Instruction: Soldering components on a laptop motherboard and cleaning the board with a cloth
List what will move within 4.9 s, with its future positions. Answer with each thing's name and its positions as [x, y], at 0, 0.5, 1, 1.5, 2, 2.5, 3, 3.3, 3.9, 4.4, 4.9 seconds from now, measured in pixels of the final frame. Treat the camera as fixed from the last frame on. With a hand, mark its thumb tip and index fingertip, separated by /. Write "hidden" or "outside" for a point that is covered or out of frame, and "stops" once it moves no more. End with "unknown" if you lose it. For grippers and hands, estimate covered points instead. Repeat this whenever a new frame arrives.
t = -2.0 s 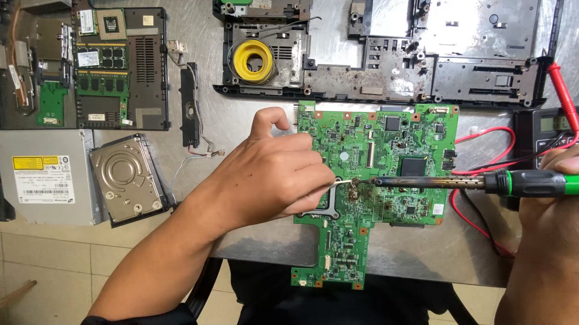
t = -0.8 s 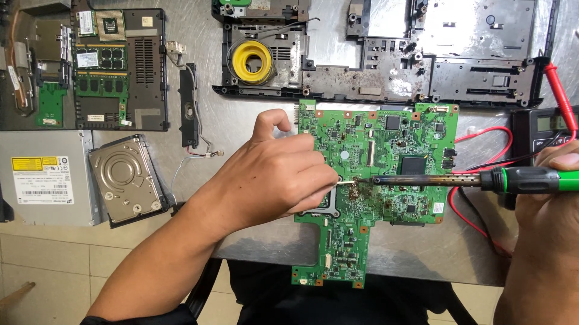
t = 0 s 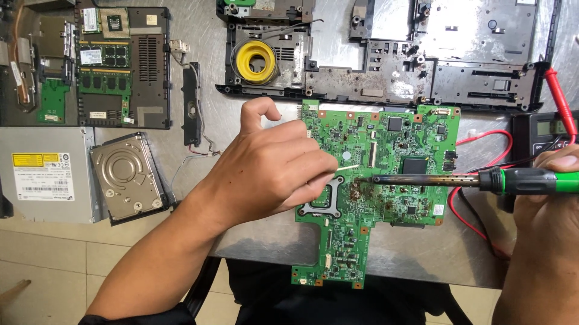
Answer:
thin white swab stick: [346, 168] [338, 167] [338, 177] [344, 181] [344, 184] [343, 181] [346, 184] [347, 185] [340, 184] [342, 187] [342, 181]
left hand: [330, 163]/[324, 170] [322, 159]/[315, 167] [326, 172]/[320, 172] [330, 168]/[315, 182] [330, 175]/[318, 183] [331, 174]/[319, 179] [334, 175]/[320, 183] [332, 172]/[319, 184] [330, 176]/[319, 180] [332, 179]/[320, 182] [331, 174]/[318, 178]
right hand: [566, 162]/outside [546, 160]/[556, 174] [565, 162]/[557, 173] [568, 155]/[564, 176] [568, 155]/[566, 172] [550, 156]/[562, 168] [573, 158]/[566, 173] [571, 157]/[565, 173] [570, 158]/[567, 173] [560, 156]/[563, 168] [571, 151]/[565, 167]

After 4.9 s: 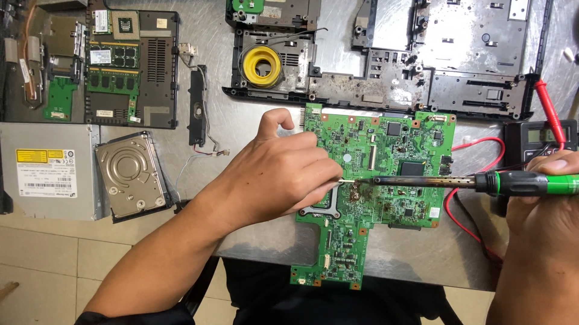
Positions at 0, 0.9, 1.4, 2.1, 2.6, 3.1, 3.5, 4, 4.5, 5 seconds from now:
right hand: [559, 157]/[555, 173] [550, 161]/[554, 175] [546, 162]/[553, 173] [556, 158]/[555, 171] [539, 164]/[550, 175] [534, 171]/[549, 170] [545, 158]/[552, 174] [544, 162]/[552, 174] [552, 159]/[554, 175] [561, 155]/[555, 174]

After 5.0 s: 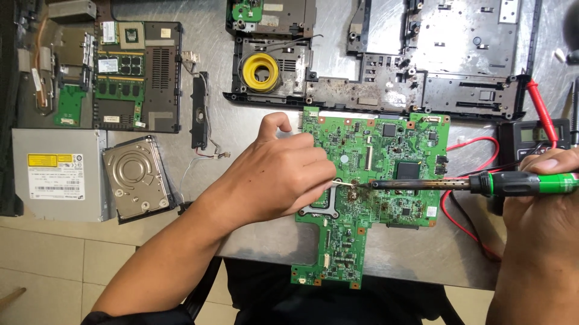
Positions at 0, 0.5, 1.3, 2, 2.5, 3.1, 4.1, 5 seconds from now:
left hand: [331, 176]/[312, 181] [332, 184]/[332, 181] [327, 180]/[322, 179] stops
right hand: [553, 154]/[547, 173] outside/[556, 177] [578, 152]/[552, 174] [575, 152]/[552, 175] [542, 149]/[551, 170] outside/[553, 172] outside/[552, 173] outside/[554, 173]

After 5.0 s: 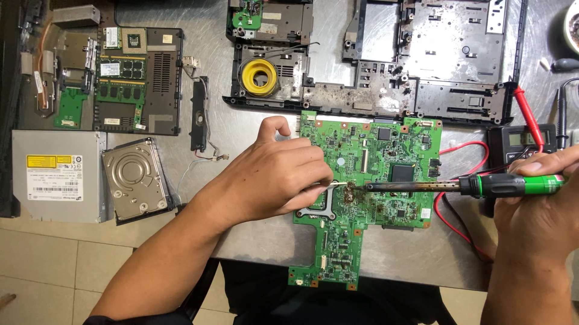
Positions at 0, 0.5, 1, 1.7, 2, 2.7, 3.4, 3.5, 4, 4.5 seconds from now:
green and black soldering iron: [460, 186] [461, 184] [460, 186] [459, 187] [460, 187] [462, 186] [475, 184] [486, 185] outside outside
thin white swab stick: [336, 184] [336, 184] [336, 184] [335, 189] [336, 189] [337, 187] [345, 190] [351, 193] [337, 202] [270, 191]
left hand: [326, 181]/[318, 181] [326, 181]/[318, 181] [325, 181]/[318, 181] [324, 184]/[316, 187] [325, 185]/[317, 186] [329, 184]/[320, 183] [335, 181]/[321, 187] [331, 173]/[326, 189] [323, 214]/[324, 206] [265, 188]/[265, 188]
right hand: [576, 150]/[541, 174] [576, 148]/[540, 174] [571, 149]/[539, 176] [570, 148]/[539, 175] [572, 152]/[540, 176] [576, 151]/[540, 175] outside/[562, 178] outside/[574, 179] outside outside

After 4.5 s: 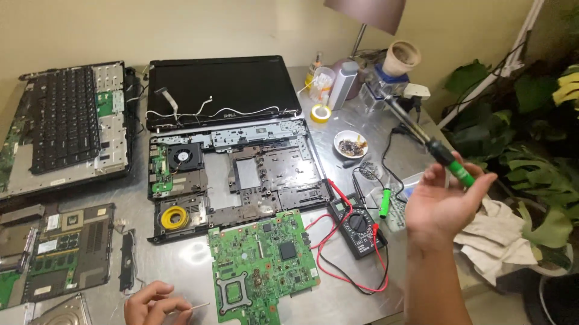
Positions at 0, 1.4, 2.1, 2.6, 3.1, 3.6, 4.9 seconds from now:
green and black soldering iron: [430, 143] [429, 52] [433, 76] hidden hidden hidden hidden
thin white swab stick: [196, 307] [196, 292] [301, 263] [350, 285] [391, 148] [384, 164] hidden
left hand: [190, 303]/[192, 305] [192, 298]/[193, 299] [299, 280]/[281, 264] [328, 295]/[309, 274] [205, 309]/[197, 299] [219, 304]/[212, 294] [235, 317]/[221, 297]
right hand: [491, 177]/[467, 168] [438, 34]/[433, 41] [326, 270]/[316, 264] [358, 264]/[357, 268] [396, 152]/[394, 156] [424, 158]/[427, 158] unknown

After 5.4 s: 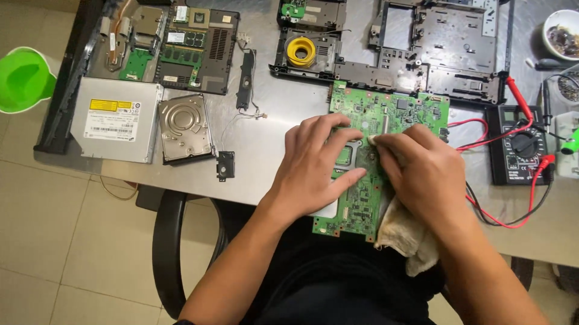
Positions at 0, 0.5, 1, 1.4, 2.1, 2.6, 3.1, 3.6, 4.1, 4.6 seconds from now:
stained white cloth: [407, 233] [403, 148] [420, 154] [426, 152] [431, 145] [427, 128] [432, 132] [437, 131] [433, 131] [436, 139]
right hand: [382, 147]/[377, 140] [388, 153]/[377, 145] [393, 150]/[381, 145] [390, 150]/[381, 144] [394, 150]/[385, 146] [398, 147]/[388, 143] [401, 154]/[389, 146] [406, 149]/[390, 144] [402, 149]/[387, 145] [393, 148]/[381, 138]

